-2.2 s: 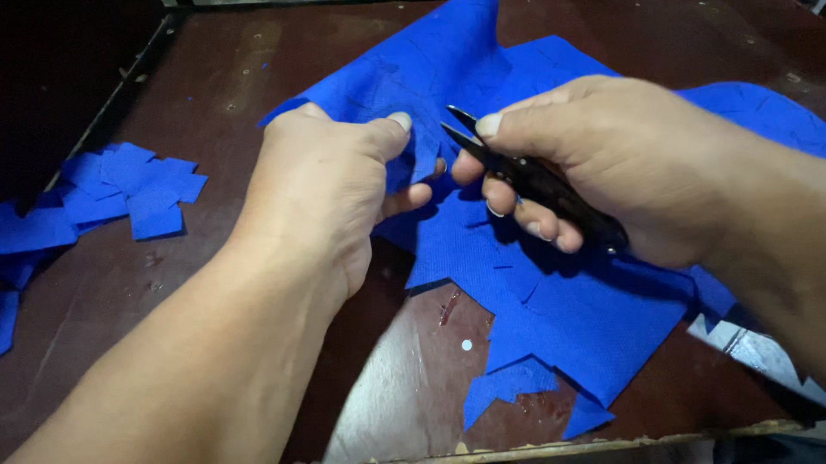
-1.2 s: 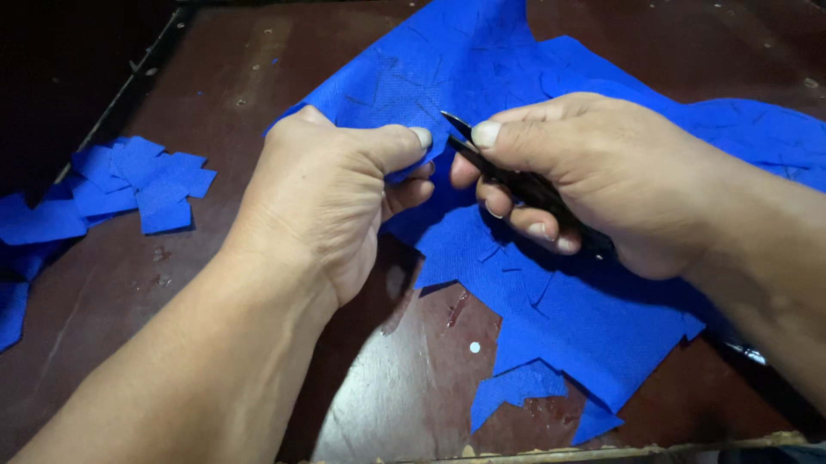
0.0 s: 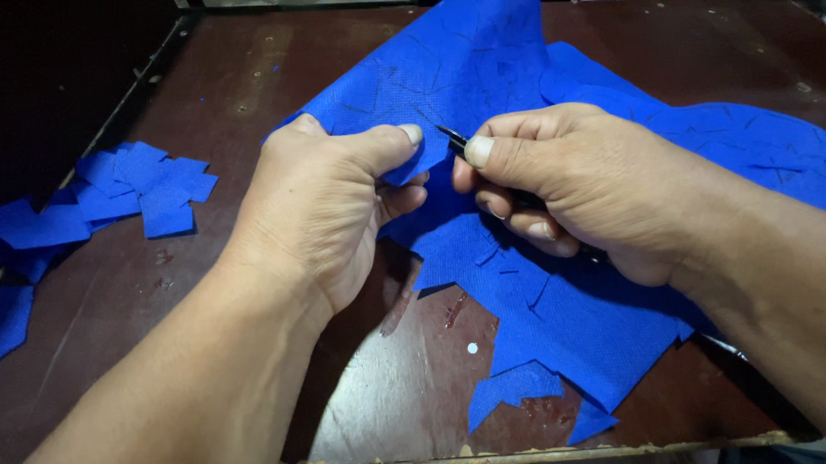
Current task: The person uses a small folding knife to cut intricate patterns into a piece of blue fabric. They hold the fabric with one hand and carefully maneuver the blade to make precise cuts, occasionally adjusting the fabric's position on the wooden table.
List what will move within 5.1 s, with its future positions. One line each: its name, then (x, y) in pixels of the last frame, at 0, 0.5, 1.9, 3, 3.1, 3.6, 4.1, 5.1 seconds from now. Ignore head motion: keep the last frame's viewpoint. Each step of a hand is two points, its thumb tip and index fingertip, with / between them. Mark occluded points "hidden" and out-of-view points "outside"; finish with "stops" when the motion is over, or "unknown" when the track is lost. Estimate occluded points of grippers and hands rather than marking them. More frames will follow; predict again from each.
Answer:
black thread snips: (523, 197) (521, 197) (497, 189) (538, 203) (542, 200) (543, 208) (547, 207) (539, 207)
left hand: (419, 129)/(376, 128) (422, 117)/(379, 131) (438, 131)/(418, 126) (413, 143)/(379, 116) (412, 145)/(378, 103) (428, 148)/(403, 115) (419, 135)/(388, 122) (427, 151)/(412, 139)
right hand: (461, 145)/(462, 187) (459, 143)/(458, 184) (443, 129)/(467, 172) (485, 147)/(469, 196) (487, 140)/(470, 189) (483, 153)/(462, 206) (499, 149)/(474, 197) (484, 158)/(460, 214)

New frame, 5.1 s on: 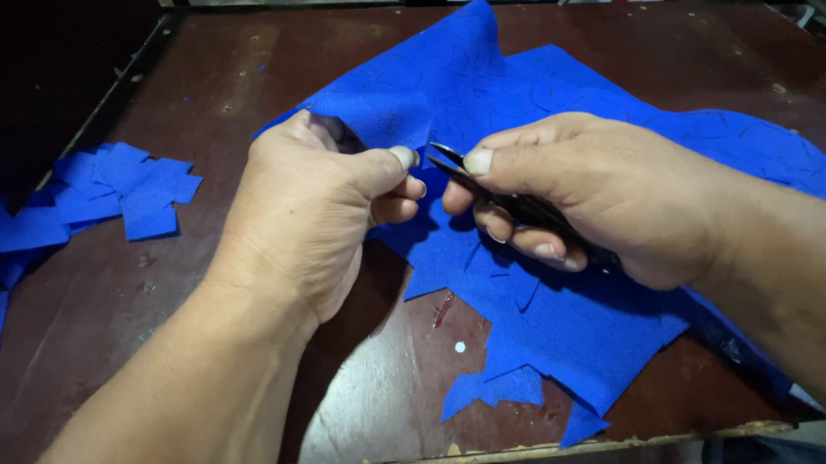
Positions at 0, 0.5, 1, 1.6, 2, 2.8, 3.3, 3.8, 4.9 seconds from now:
large blue fabric sheet: (516, 264) (516, 270) (525, 229) (531, 200) (532, 203) (530, 177) (608, 67) (634, 71) (685, 78)
black thread snips: (524, 206) (532, 219) (527, 154) (500, 113) (509, 115) (547, 101) (635, 174) (686, 91) (712, 204)
left hand: (413, 151)/(399, 139) (373, 86)/(325, 93) (399, 134)/(389, 115) (401, 116)/(391, 121) (385, 107)/(362, 138) (405, 105)/(422, 108) (467, 87)/(507, 98) (553, 33)/(597, 54) (501, 100)/(522, 124)
right hand: (470, 157)/(447, 214) (471, 168)/(457, 224) (467, 111)/(457, 165) (436, 98)/(467, 139) (443, 74)/(486, 151) (537, 120)/(533, 96) (614, 96)/(569, 143) (604, 98)/(654, 91) (721, 123)/(659, 130)

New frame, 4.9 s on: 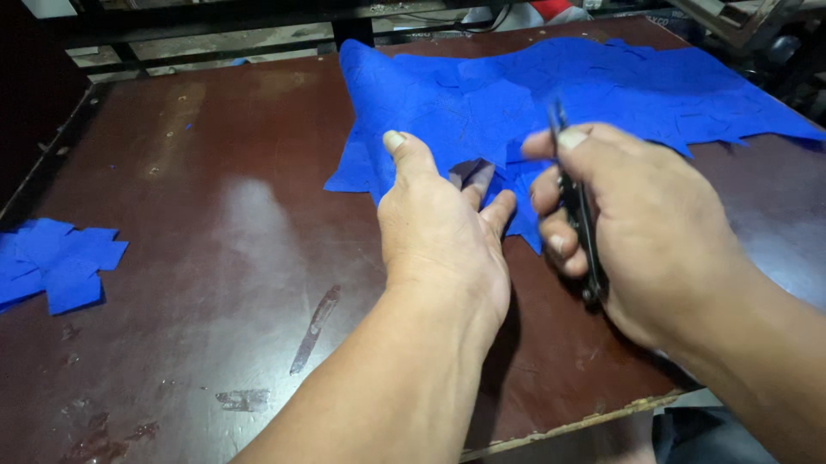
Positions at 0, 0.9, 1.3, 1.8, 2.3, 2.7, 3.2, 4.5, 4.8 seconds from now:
large blue fabric sheet: (542, 103) (541, 114) (541, 109) (547, 108) (546, 109) (553, 110) (558, 111) (456, 128) (475, 134)
black thread snips: (578, 209) (529, 230) (532, 207) (526, 212) (527, 207) (524, 218) (526, 223) (557, 177) (575, 180)
left hand: (385, 141)/(425, 153) (396, 126)/(488, 177) (407, 135)/(496, 181) (410, 135)/(496, 179) (412, 135)/(496, 176) (409, 137)/(496, 177) (410, 132)/(502, 171) (379, 130)/(436, 127) (412, 157)/(443, 143)
right hand: (568, 141)/(528, 150) (509, 156)/(475, 195) (511, 131)/(490, 172) (510, 139)/(486, 168) (509, 136)/(489, 166) (509, 151)/(484, 181) (522, 146)/(488, 177) (504, 138)/(532, 139) (534, 140)/(553, 150)

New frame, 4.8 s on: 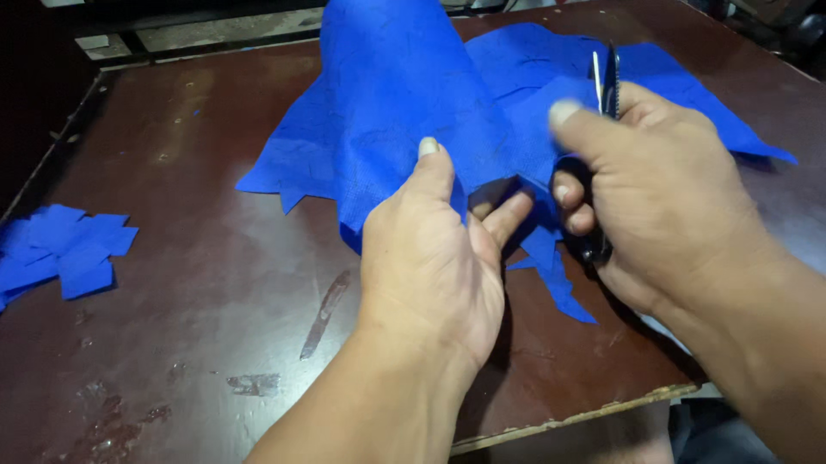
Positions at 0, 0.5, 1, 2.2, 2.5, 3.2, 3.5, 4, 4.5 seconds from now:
large blue fabric sheet: (490, 113) (509, 105) (501, 105) (502, 101) (502, 102) (499, 107) (493, 108) (498, 105) (502, 105)
black thread snips: (596, 161) (579, 259) (560, 224) (560, 243) (562, 224) (557, 217) (556, 205) (570, 198) (572, 199)
left hand: (425, 138)/(457, 124) (437, 121)/(485, 133) (435, 118)/(491, 160) (426, 115)/(508, 159) (436, 117)/(510, 151) (442, 126)/(514, 146) (447, 127)/(518, 142) (448, 120)/(507, 119) (452, 121)/(507, 126)
right hand: (553, 120)/(574, 130) (548, 176)/(489, 208) (543, 150)/(516, 178) (538, 163)/(502, 198) (548, 144)/(514, 178) (539, 143)/(529, 181) (542, 127)/(542, 162) (549, 116)/(555, 153) (547, 116)/(553, 164)

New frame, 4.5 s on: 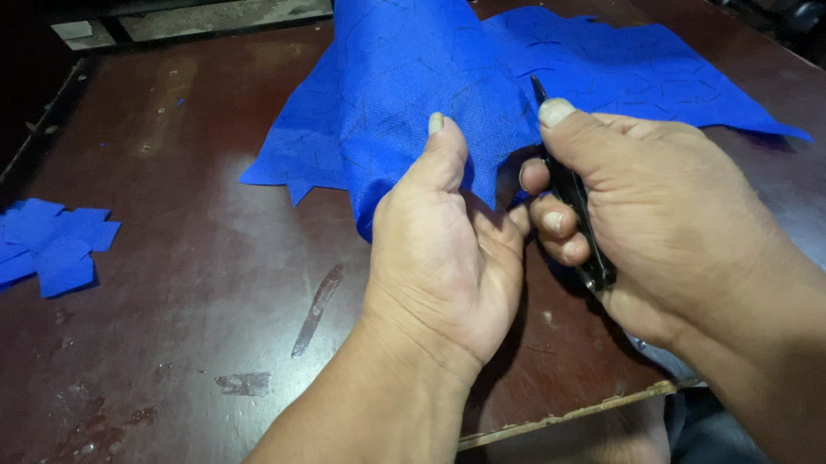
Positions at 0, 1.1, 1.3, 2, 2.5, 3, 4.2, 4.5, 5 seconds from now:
large blue fabric sheet: (497, 90) (496, 92) (493, 88) (483, 88) (476, 91) (467, 87) (495, 109) (496, 104) (522, 101)
black thread snips: (570, 188) (578, 186) (580, 181) (579, 188) (633, 201) (645, 73) (652, 126) (746, 123) (640, 219)
left hand: (445, 108)/(503, 113) (449, 110)/(505, 107) (450, 107)/(518, 115) (433, 120)/(498, 118) (424, 129)/(479, 110) (516, 82)/(562, 79) (451, 131)/(472, 108) (469, 112)/(482, 88) (495, 134)/(521, 119)
right hand: (545, 102)/(551, 151) (550, 100)/(547, 145) (549, 97)/(531, 158) (551, 115)/(528, 197) (604, 118)/(577, 166) (572, 57)/(605, 69) (582, 148)/(613, 150) (766, 37)/(692, 57) (635, 112)/(570, 149)

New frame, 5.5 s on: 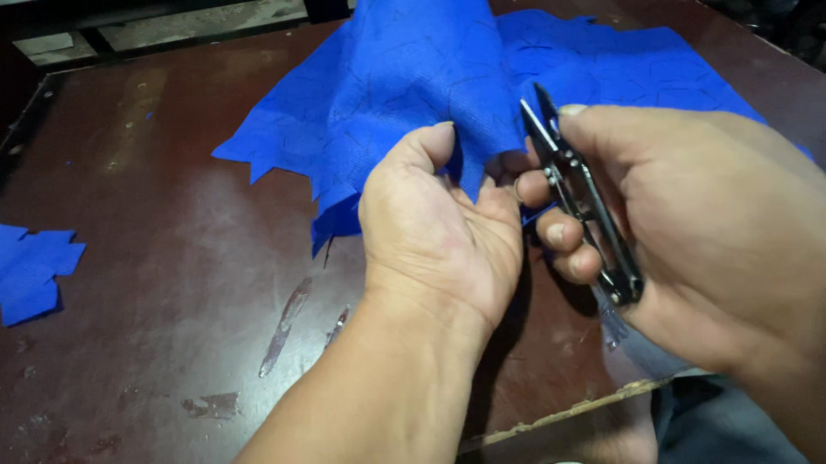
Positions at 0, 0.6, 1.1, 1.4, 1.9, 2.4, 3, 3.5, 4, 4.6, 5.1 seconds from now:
large blue fabric sheet: (478, 97) (474, 90) (481, 89) (482, 89) (478, 87) (478, 88) (454, 85) (460, 144) stops
black thread snips: (581, 196) (549, 180) (554, 179) (558, 173) (547, 171) (548, 179) (551, 153) (638, 101) (527, 106) (513, 99) (516, 103)
small blue fabric cutout: hidden (556, 75) (556, 75) (556, 75) (556, 75) (556, 75) (576, 127) (590, 162) (484, 102) (454, 98) (406, 92)
left hand: (458, 130)/(471, 109) (443, 116)/(467, 104) (448, 116)/(471, 105) (451, 115)/(480, 108) (456, 118)/(506, 124) (443, 119)/(470, 101) (362, 127)/(393, 87) outside/(452, 72) (492, 119)/(465, 143) (441, 116)/(441, 120) (404, 103)/(387, 96)
right hand: (548, 121)/(520, 165) (533, 109)/(503, 157) (534, 101)/(506, 151) (540, 97)/(519, 142) (525, 96)/(522, 138) (517, 112)/(522, 140) (518, 181)/(552, 171) (581, 115)/(582, 111) (470, 77)/(491, 87) (457, 95)/(472, 69) (485, 26)/(466, 62)

